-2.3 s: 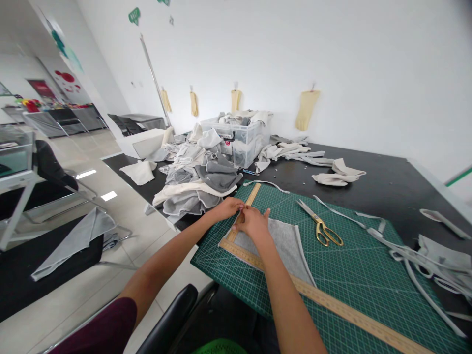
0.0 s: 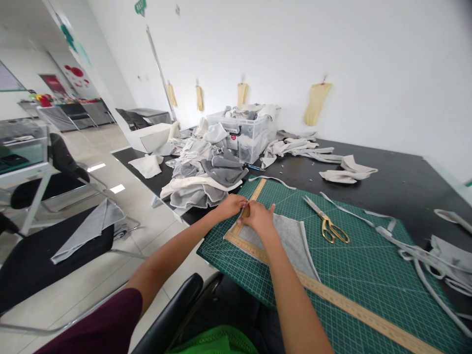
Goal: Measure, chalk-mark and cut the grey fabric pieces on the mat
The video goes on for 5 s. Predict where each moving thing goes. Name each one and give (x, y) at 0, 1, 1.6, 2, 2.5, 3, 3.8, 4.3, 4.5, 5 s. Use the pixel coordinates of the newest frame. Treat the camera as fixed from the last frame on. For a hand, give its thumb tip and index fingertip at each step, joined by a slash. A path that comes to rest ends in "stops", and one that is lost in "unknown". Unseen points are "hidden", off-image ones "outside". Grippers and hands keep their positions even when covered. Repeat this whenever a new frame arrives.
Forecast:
pink tailor's chalk: hidden (239, 214) (234, 223) (234, 222) (235, 223) hidden hidden (231, 229) stops
left hand: (245, 203)/(246, 208) (240, 211)/(242, 217) (237, 221)/(241, 223) (237, 222)/(238, 225) (238, 222)/(240, 225) (240, 218)/(242, 222) (241, 215)/(242, 220) (233, 228)/(236, 232) stops

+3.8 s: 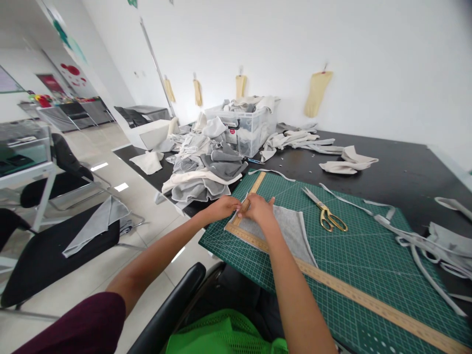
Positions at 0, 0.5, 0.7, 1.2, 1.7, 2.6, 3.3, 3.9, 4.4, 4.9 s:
pink tailor's chalk: hidden (231, 220) (230, 222) (230, 222) (230, 223) hidden hidden (240, 196) (233, 211) (234, 214)
left hand: (241, 207)/(242, 211) (233, 220)/(236, 223) (234, 220)/(236, 223) (234, 218)/(237, 221) (233, 221)/(236, 223) (239, 210)/(242, 213) (247, 196)/(250, 198) (240, 194)/(244, 195) (231, 210)/(236, 209) (233, 211)/(237, 213)

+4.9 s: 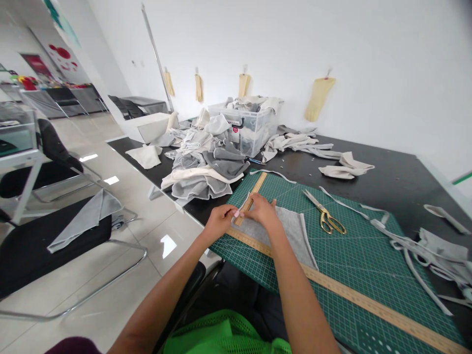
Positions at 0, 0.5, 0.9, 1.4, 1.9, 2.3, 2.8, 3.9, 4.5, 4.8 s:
pink tailor's chalk: (237, 213) (236, 209) (236, 216) (236, 216) (235, 218) (234, 220) (232, 222) (247, 223) stops
left hand: (236, 210)/(240, 213) (234, 207)/(238, 209) (236, 212)/(240, 216) (236, 213)/(240, 217) (237, 214)/(241, 217) (235, 216)/(240, 219) (233, 217)/(238, 221) (245, 219)/(251, 223) stops
right hand: (242, 213)/(249, 198) (242, 214)/(248, 198) (242, 213)/(248, 199) (242, 213)/(248, 198) (241, 213)/(248, 199) (241, 213)/(248, 198) (241, 214)/(247, 197) (244, 212)/(248, 199) (262, 219)/(263, 208) (271, 243)/(275, 238)

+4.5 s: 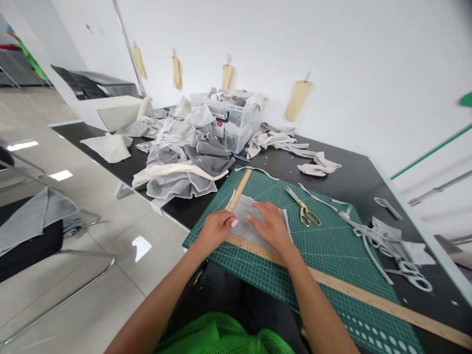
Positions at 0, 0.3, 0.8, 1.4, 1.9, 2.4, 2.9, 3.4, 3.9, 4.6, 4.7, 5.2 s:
long wooden ruler: (325, 279) (325, 279) (334, 282) (337, 282) (342, 266) (364, 261) (360, 262) (355, 254) (351, 240) (379, 249) stops
pink tailor's chalk: (235, 223) (235, 223) (239, 222) (251, 228) (257, 237) (258, 246) (258, 246) (256, 243) (260, 235) (263, 222) (268, 222) (284, 213)
left hand: (232, 219)/(237, 223) (234, 219)/(237, 224) (236, 217)/(240, 219) (244, 230)/(252, 226) (248, 237)/(258, 237) (250, 244)/(260, 247) (248, 243)/(259, 245) (248, 240)/(258, 242) (257, 232)/(264, 232) (257, 224)/(254, 211) (258, 227)/(249, 207) (251, 237)/(246, 215)
right hand: (250, 217)/(250, 206) (259, 240)/(262, 235) (247, 255)/(253, 244) (250, 251)/(257, 245) (265, 222)/(267, 221) (281, 214)/(278, 214) (296, 221)/(299, 217) (307, 228)/(310, 229) (323, 214)/(320, 211) (262, 223)/(260, 223) (266, 220)/(267, 223) (288, 211)/(284, 214)

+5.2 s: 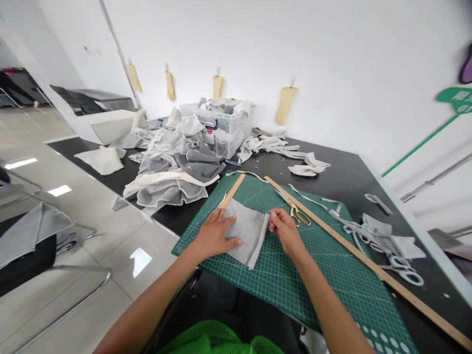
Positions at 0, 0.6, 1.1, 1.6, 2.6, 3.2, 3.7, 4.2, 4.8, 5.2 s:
grey fabric piece: (242, 230) (237, 230) (241, 243) (223, 244) (240, 257) (245, 275) (247, 270) (247, 266) stops
short wooden ruler: (229, 198) (231, 197) (253, 209) (250, 216) (258, 231) (269, 248) (273, 246) stops
pink tailor's chalk: (271, 213) (255, 224) (272, 216) hidden hidden (284, 235) hidden hidden hidden hidden
left hand: (240, 239)/(235, 218) (250, 226)/(237, 206) (247, 229)/(248, 207) (223, 236)/(235, 216) (254, 241)/(263, 230) (268, 256)/(270, 247) (269, 256)/(266, 233) (269, 264)/(264, 231) (265, 259)/(265, 231) (257, 243)/(258, 234)
right hand: (273, 211)/(271, 215) (259, 225)/(254, 226) (271, 216)/(266, 217) (266, 219)/(264, 209) (265, 233)/(269, 232) (274, 243)/(279, 239) (260, 229)/(258, 235) (263, 228)/(262, 232) stops

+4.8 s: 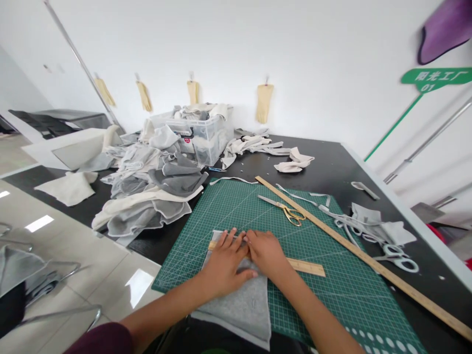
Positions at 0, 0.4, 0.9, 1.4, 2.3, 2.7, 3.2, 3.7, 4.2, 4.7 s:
short wooden ruler: (264, 258) (265, 259) (264, 258) (257, 247) (256, 241) (256, 241) (262, 257) stops
left hand: (254, 276)/(252, 243) (245, 259)/(246, 248) (240, 254)/(241, 239) (246, 263)/(247, 252) (249, 267)/(242, 240) (243, 259)/(234, 236) (239, 261)/(238, 250) (222, 242)/(230, 235) (222, 241)/(224, 244) (220, 245)/(230, 243)
right hand: (248, 240)/(248, 242) (248, 242)/(249, 244) (245, 252)/(245, 251) (250, 246)/(248, 246) (249, 241)/(257, 241) (248, 244)/(252, 240) (256, 256)/(259, 256) (244, 255)/(240, 248) (242, 258)/(237, 249) (248, 259)/(247, 247)

